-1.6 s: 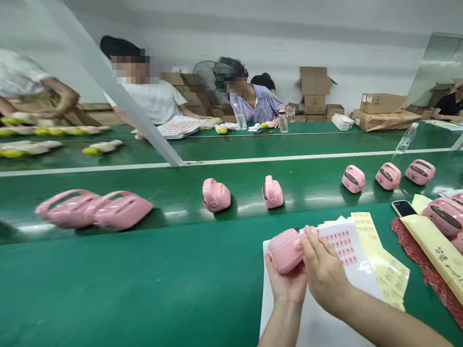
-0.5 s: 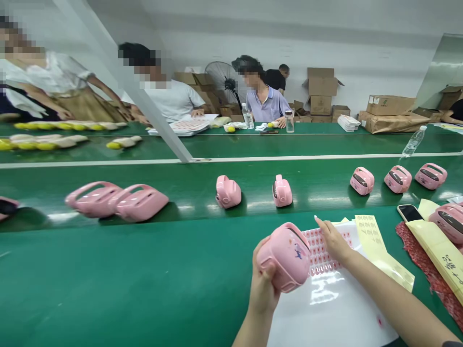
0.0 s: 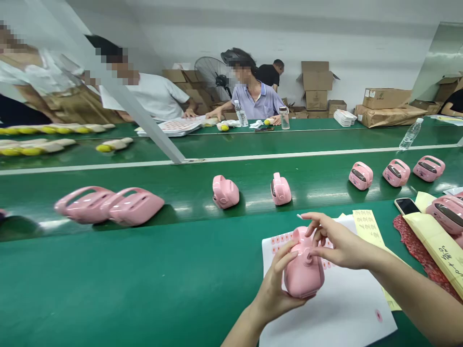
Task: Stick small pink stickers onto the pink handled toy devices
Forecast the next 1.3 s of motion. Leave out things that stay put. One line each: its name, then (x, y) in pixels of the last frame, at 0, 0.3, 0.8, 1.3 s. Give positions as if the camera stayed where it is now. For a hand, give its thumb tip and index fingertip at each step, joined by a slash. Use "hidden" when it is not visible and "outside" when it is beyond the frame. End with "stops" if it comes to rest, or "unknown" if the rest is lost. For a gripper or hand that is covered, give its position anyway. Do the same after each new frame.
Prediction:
pink handled toy device: (303, 265) (306, 269) (306, 274) (306, 278)
left hand: (309, 292)/(297, 254) (307, 302)/(298, 260) (309, 306)/(295, 261) (306, 310)/(292, 263)
right hand: (312, 253)/(300, 219) (313, 255)/(293, 224) (314, 255)/(282, 231) (313, 257)/(282, 233)

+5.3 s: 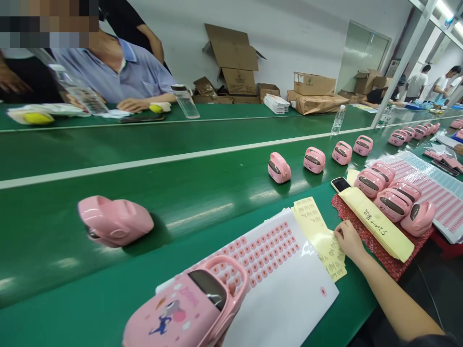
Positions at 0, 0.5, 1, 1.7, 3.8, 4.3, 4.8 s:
pink handled toy device: (279, 168) (279, 168) (279, 168) (279, 168) (287, 167) (296, 163) (282, 172)
pink handled toy device: hidden hidden (193, 309) (246, 272) (245, 283) (216, 301) (178, 325)
right hand: (337, 232)/(337, 236) (335, 233)/(336, 239) (340, 231)/(343, 239) (257, 264)/(261, 264) (293, 165)/(304, 150) (307, 156)/(310, 155) (292, 177)/(299, 159)

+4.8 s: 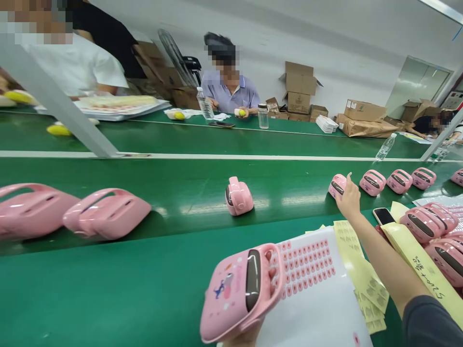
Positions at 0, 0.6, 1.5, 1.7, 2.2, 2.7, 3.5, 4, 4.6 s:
pink handled toy device: (338, 187) (357, 188) stops
pink handled toy device: (240, 293) (235, 272) (255, 275) (254, 277) (202, 299) (227, 307) (270, 309) (271, 310) (274, 324)
left hand: (216, 279)/(243, 251) (192, 295)/(228, 249) (228, 289)/(253, 262) (227, 293)/(255, 263) (144, 346)/(184, 284) outside/(174, 299) outside/(243, 299) outside/(259, 296) outside/(269, 306)
right hand: (338, 192)/(347, 177) (289, 250)/(289, 222) (285, 278)/(291, 259) (281, 288)/(282, 270) (285, 248)/(285, 219) (282, 247)/(278, 220) (281, 298)/(269, 258) (298, 306)/(289, 282) (298, 246)/(299, 249)

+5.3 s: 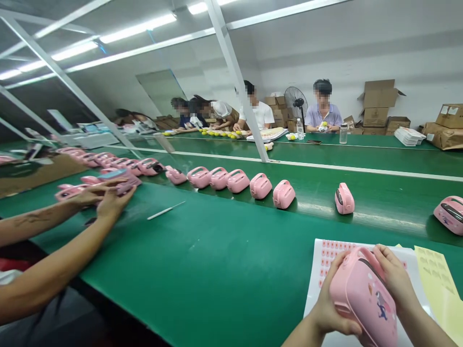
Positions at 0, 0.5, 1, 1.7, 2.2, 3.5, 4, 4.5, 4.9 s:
pink handled toy device: (363, 297) (385, 202) (449, 210) stops
pink handled toy device: (344, 199) (344, 199) (344, 199) (351, 205) hidden (348, 262) (351, 261) (375, 262) (378, 265)
left hand: outside/(348, 252) (371, 305)/(369, 285) (367, 290)/(370, 283) (355, 259)/(351, 243) unknown
right hand: (374, 243)/(377, 252) (409, 183)/(406, 188) (417, 187)/(418, 188) (367, 206)/(378, 188) (442, 304)/(449, 273) (446, 291)/(447, 294) (442, 287)/(443, 289) (431, 270)/(430, 275) (387, 263)/(390, 269)

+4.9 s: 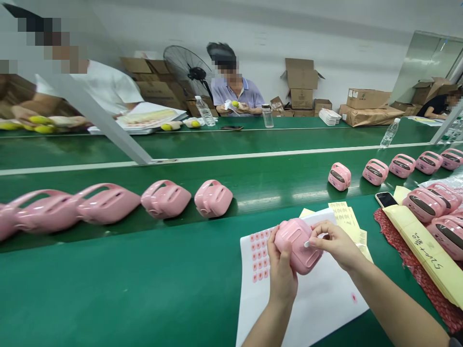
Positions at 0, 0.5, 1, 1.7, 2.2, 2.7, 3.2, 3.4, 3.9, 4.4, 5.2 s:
pink handled toy device: (298, 247) (296, 247) (286, 251) (252, 282) (261, 252) (266, 252) (261, 254) (264, 254) (265, 261) (231, 288) (285, 278)
left hand: (285, 238)/(280, 226) (281, 239)/(277, 228) (261, 244)/(270, 232) (205, 297)/(233, 273) (226, 264)/(248, 243) (235, 259)/(254, 241) (226, 264)/(253, 236) (232, 263)/(255, 237) (239, 265)/(258, 243) (184, 314)/(198, 275) (272, 317)/(260, 265)
right hand: (304, 241)/(310, 244) (302, 242)/(305, 245) (309, 239)/(306, 237) (290, 231)/(274, 226) (273, 241)/(287, 220) (278, 243)/(285, 222) (285, 245)/(287, 219) (269, 246)/(285, 209) (265, 264)/(278, 212) (287, 229)/(274, 209) (279, 266)/(268, 229)

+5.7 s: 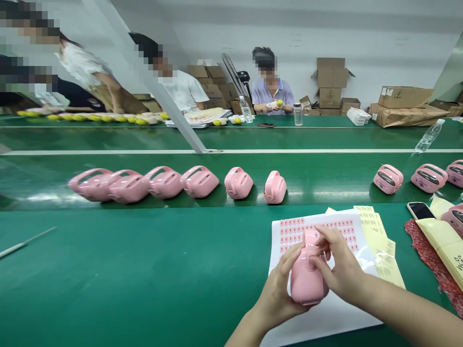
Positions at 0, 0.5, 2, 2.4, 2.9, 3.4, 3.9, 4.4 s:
pink handled toy device: (309, 272) (313, 277) (343, 175) stops
pink handled toy device: (275, 187) (275, 187) (275, 187) (279, 209) (294, 250) (294, 242) (321, 243) (323, 241)
left hand: (305, 302)/(297, 254) (317, 310)/(313, 265) (317, 259)/(321, 261) (275, 236)/(290, 222) (269, 251)/(280, 231) (271, 228)/(282, 220) (306, 228)/(307, 218) (310, 229)/(304, 217)
right hand: (317, 255)/(314, 227) (323, 249)/(318, 215) (273, 180)/(288, 162) (300, 197)/(304, 180) (368, 226)/(371, 229) (378, 246)/(381, 248) (360, 236)/(364, 240) (328, 241)/(332, 243)

